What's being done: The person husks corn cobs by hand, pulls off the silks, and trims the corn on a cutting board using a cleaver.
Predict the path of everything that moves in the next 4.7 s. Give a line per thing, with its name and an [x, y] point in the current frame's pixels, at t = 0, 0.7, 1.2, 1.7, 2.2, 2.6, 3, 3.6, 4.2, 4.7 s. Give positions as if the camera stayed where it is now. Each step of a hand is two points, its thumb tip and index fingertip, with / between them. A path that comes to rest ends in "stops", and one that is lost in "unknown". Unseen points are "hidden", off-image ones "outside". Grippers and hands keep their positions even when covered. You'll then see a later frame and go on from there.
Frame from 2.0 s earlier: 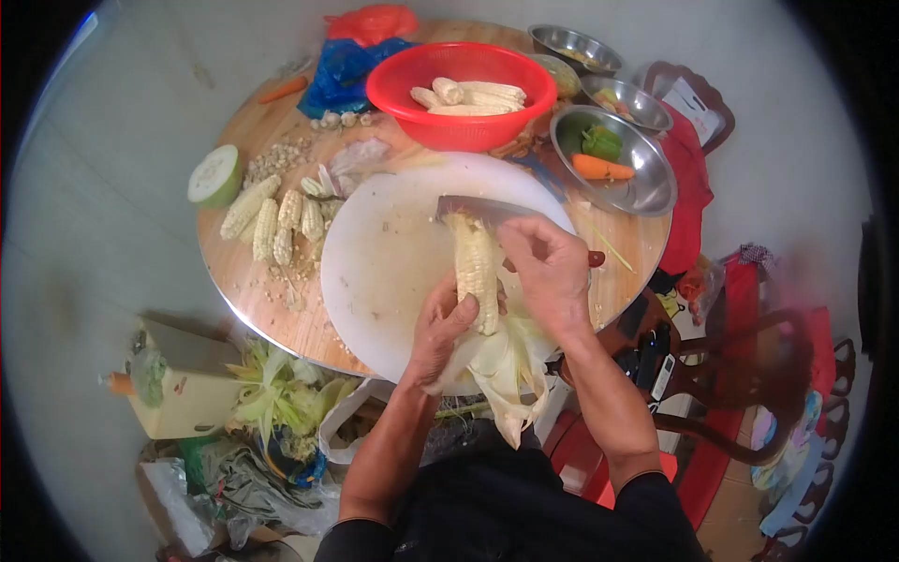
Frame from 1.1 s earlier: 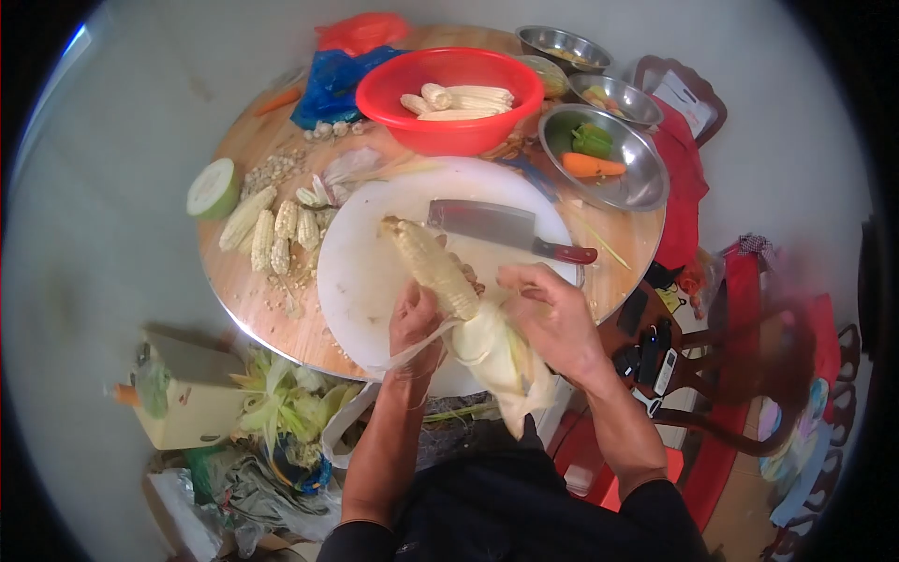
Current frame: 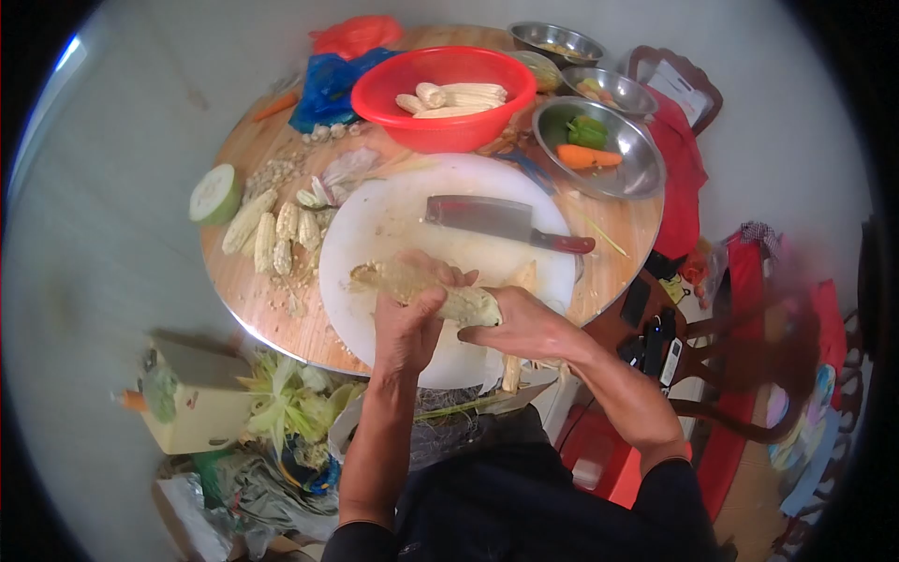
pale yellow corn cob: [407, 284] [403, 301] [373, 282] [196, 358] [261, 330] [300, 332] [440, 281] [497, 247] [497, 256] [527, 252]
bundle of corn husks: [478, 309] [469, 313] [492, 298] hidden hidden hidden hidden hidden hidden hidden
single corn husk leaf: [523, 277] [523, 277] [523, 277] [523, 277] [501, 322] hidden hidden hidden hidden hidden
left hand: [432, 295]/[429, 253] [475, 304]/[437, 276] [322, 262]/[354, 253] [162, 364]/[180, 320] [232, 333]/[251, 297] [291, 352]/[312, 286] [424, 259]/[418, 241] [456, 243]/[460, 239] [471, 228]/[467, 244] [463, 264]/[455, 234]
right hand: [467, 333]/[464, 313] [464, 318]/[487, 313] [472, 306]/[477, 296] [265, 368]/[277, 345] [493, 342]/[502, 300] [346, 364]/[330, 332] [438, 327]/[456, 277] [487, 287]/[491, 275] [512, 286]/[480, 288] [569, 266]/[505, 290]

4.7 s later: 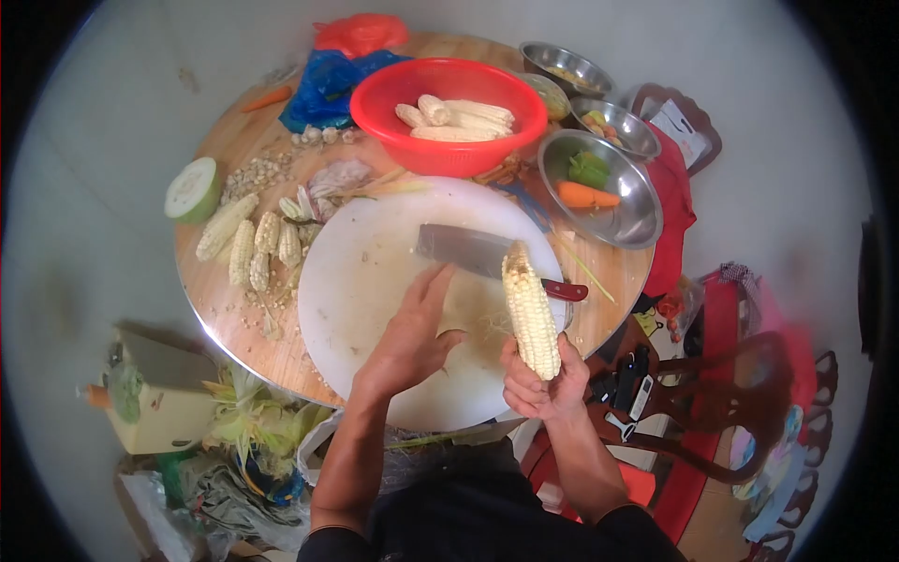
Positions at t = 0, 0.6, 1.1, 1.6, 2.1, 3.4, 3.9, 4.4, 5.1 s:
pale yellow corn cob: [530, 312] [524, 328] [503, 303] [460, 320] [465, 338] [473, 353] [468, 353] [462, 348] [451, 349]
left hand: [459, 313]/[453, 280] [502, 330]/[499, 335] [396, 314]/[398, 263] [457, 327]/[453, 293] [464, 349]/[452, 304] [482, 363]/[473, 324] [474, 365]/[468, 327] [468, 359]/[457, 318] [456, 358]/[452, 317]
right hand: [570, 330]/[503, 348] [570, 340]/[503, 373] [498, 352]/[499, 323] [469, 349]/[486, 309] [517, 320]/[517, 311] [480, 328]/[481, 319] [482, 348]/[488, 330] [484, 360]/[491, 345] [467, 355]/[469, 346]

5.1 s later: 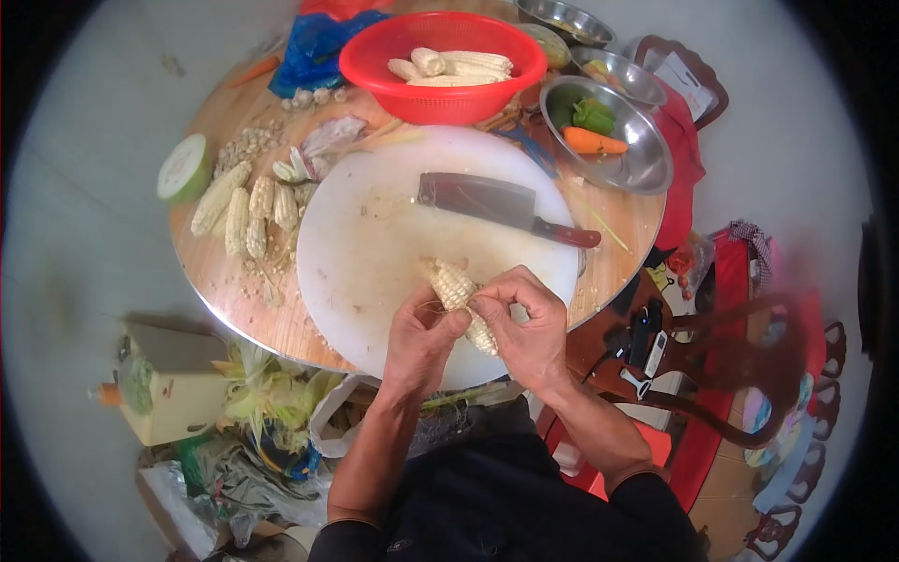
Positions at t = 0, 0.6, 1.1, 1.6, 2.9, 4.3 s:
left hand: [464, 307]/[458, 265] [451, 314]/[449, 265] [450, 317]/[456, 275] [457, 322]/[459, 278] [463, 330]/[448, 290] [438, 313]/[453, 276]
right hand: [476, 304]/[479, 294] [500, 291]/[503, 284] [489, 286]/[489, 279] [485, 278]/[488, 274] [487, 307]/[490, 301] [490, 306]/[490, 296]

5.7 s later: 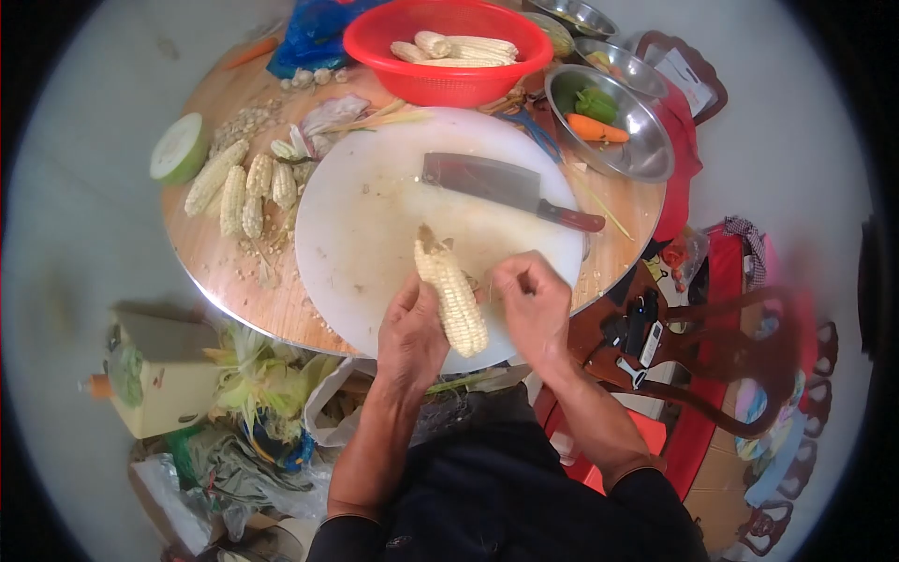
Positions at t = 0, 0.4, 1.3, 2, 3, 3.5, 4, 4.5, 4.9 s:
pale yellow corn cob: [451, 292] [454, 278] [501, 265] [511, 258] [487, 249] [463, 257] [458, 260] [455, 266] [465, 259]
left hand: [426, 279]/[445, 254] [431, 269]/[454, 255] [466, 297]/[461, 307] [458, 274]/[451, 241] [467, 257]/[458, 238] [434, 267]/[423, 223] [455, 272]/[444, 226] [450, 277]/[445, 228] [450, 267]/[456, 236]
right hand: [492, 278]/[492, 274] [461, 337]/[490, 277] [552, 289]/[500, 290] [562, 271]/[499, 285] [491, 279]/[477, 289] [519, 280]/[533, 227] [526, 270]/[530, 250] [512, 268]/[509, 250] [489, 294]/[512, 275]

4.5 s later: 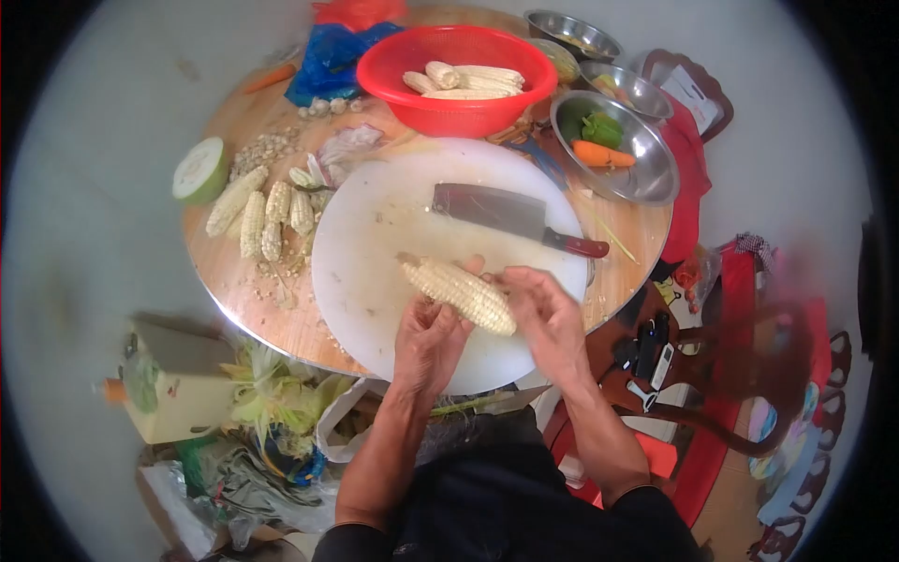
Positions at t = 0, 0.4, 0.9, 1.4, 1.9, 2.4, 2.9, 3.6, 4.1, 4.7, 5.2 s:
pale yellow corn cob: [459, 294] [469, 287] [478, 302] [477, 300] [482, 310] [472, 296] [444, 308] [450, 305] [454, 308] stops
cleaver with red handle: [510, 215] [510, 215] [510, 215] [510, 215] [510, 215] [510, 215] [507, 212] [474, 253] [474, 261] [497, 244] [480, 215]
left hand: [453, 303]/[451, 257] [454, 295]/[461, 265] [465, 306]/[466, 271] [457, 301]/[479, 276] [450, 300]/[489, 291] [455, 301]/[473, 277] [453, 333]/[442, 281] [447, 330]/[440, 291] [453, 335]/[445, 295] [466, 337]/[452, 297] [456, 334]/[445, 298]
right hand: [513, 295]/[512, 278] [491, 320]/[512, 302] [495, 309]/[506, 288] [495, 296]/[500, 284] [504, 278]/[504, 274] [491, 324]/[500, 324] [554, 243]/[545, 219] [521, 297]/[535, 298] [515, 314]/[528, 314] [530, 301]/[541, 302] [527, 284]/[538, 287]

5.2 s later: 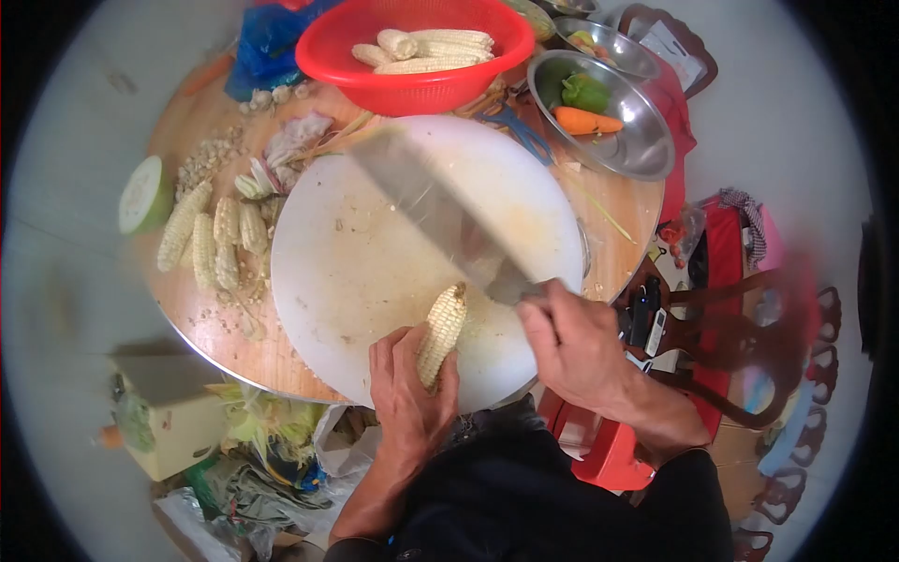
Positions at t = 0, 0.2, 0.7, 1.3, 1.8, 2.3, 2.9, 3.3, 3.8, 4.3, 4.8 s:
pale yellow corn cob: [441, 333] [442, 335] [441, 337] [422, 342] [350, 380] [365, 374] [113, 435] [279, 403] [430, 337] [475, 303] [441, 330]
cleaver with red handle: [461, 236] [436, 272] [426, 281] [407, 274] [489, 234] [516, 244] stops
left hand: [444, 359]/[426, 324] [447, 359]/[425, 330] [452, 358]/[424, 329] [437, 353]/[408, 331] [352, 392]/[351, 351] [358, 400]/[351, 340] [99, 470]/[88, 394] [275, 444]/[248, 353] [406, 350]/[410, 321] [476, 395]/[468, 394] [461, 369]/[440, 310]
right hand: [525, 312]/[538, 313] [507, 321]/[519, 317] [489, 328]/[509, 320] [463, 319]/[479, 309] [530, 276]/[529, 297] [484, 298]/[491, 267] [293, 491]/[273, 472] [378, 447]/[367, 412] [447, 375]/[466, 328] [488, 337]/[483, 331] [454, 358]/[469, 311]

